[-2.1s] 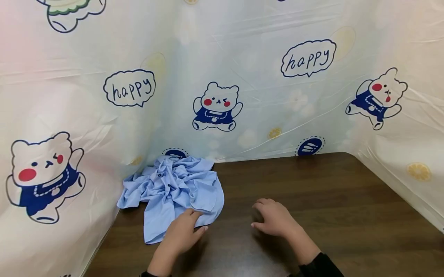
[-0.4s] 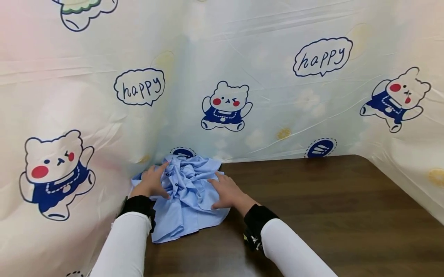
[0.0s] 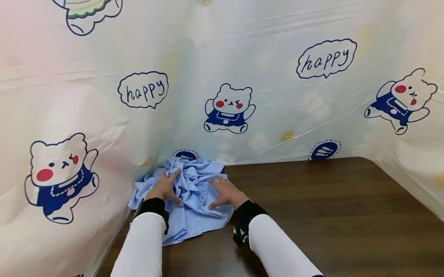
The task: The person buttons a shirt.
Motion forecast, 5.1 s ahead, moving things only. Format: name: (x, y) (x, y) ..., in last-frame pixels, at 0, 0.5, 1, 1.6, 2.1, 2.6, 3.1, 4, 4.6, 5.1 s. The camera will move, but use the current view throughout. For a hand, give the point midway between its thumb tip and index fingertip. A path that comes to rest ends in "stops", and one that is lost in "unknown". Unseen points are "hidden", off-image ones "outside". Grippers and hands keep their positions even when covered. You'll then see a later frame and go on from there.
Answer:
light blue short-sleeved shirt: (190, 194) (190, 195) (192, 196) (199, 204) (209, 211) (223, 218) (241, 218) (264, 214) stops
left hand: (174, 187) (180, 197) (182, 200) (189, 210) (199, 220) (216, 229) (235, 231) (257, 226) (252, 211) (203, 195)
right hand: (201, 194) (203, 204) (204, 207) (214, 217) (224, 228) (238, 238) (255, 242) (277, 247) (279, 225) (293, 183)

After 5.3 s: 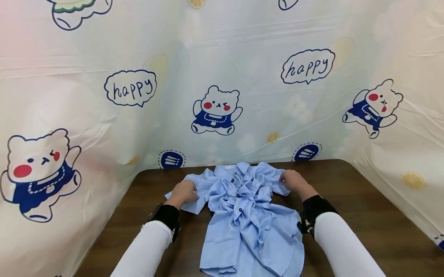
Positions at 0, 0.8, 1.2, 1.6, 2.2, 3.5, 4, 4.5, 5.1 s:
left hand: (190, 197) (183, 202) (173, 200) (172, 197) (208, 226) (187, 243) (195, 206) (192, 200) (188, 211)
right hand: (276, 184) (283, 191) (294, 190) (297, 188) (284, 206) unknown

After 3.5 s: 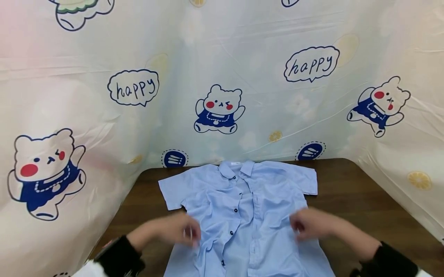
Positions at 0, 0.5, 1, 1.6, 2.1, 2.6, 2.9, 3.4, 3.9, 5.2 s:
light blue short-sleeved shirt: (244, 220) (244, 219) (242, 213) (241, 213) (241, 215) (242, 217) (241, 217) (240, 206) (239, 181) (243, 212)
left hand: (189, 242) (198, 205) (195, 199) (191, 210) (188, 225) (185, 228) (183, 217) (180, 192) (176, 182) (179, 199)

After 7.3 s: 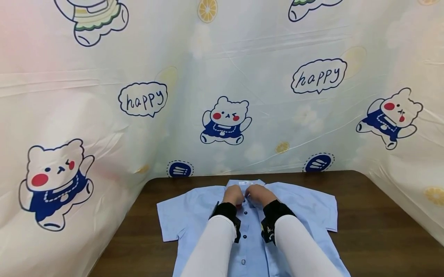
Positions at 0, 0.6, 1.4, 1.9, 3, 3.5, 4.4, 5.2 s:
left hand: (234, 201) (234, 200) (236, 192) (238, 192) stops
right hand: (243, 198) (244, 194) (243, 188) (241, 189) (242, 187) (242, 192) stops

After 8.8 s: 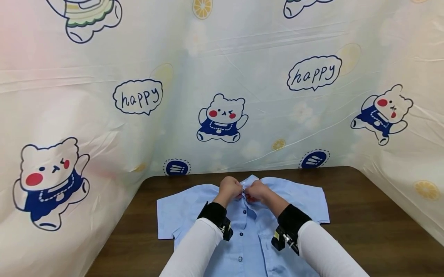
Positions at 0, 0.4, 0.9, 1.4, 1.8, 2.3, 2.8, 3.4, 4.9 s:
left hand: (234, 191) (231, 190) (213, 212) (213, 211) (215, 205) (233, 203) (233, 202) (235, 199) (234, 198)
right hand: (239, 193) (241, 191) (260, 201) (262, 200) (254, 196) (241, 199) stops

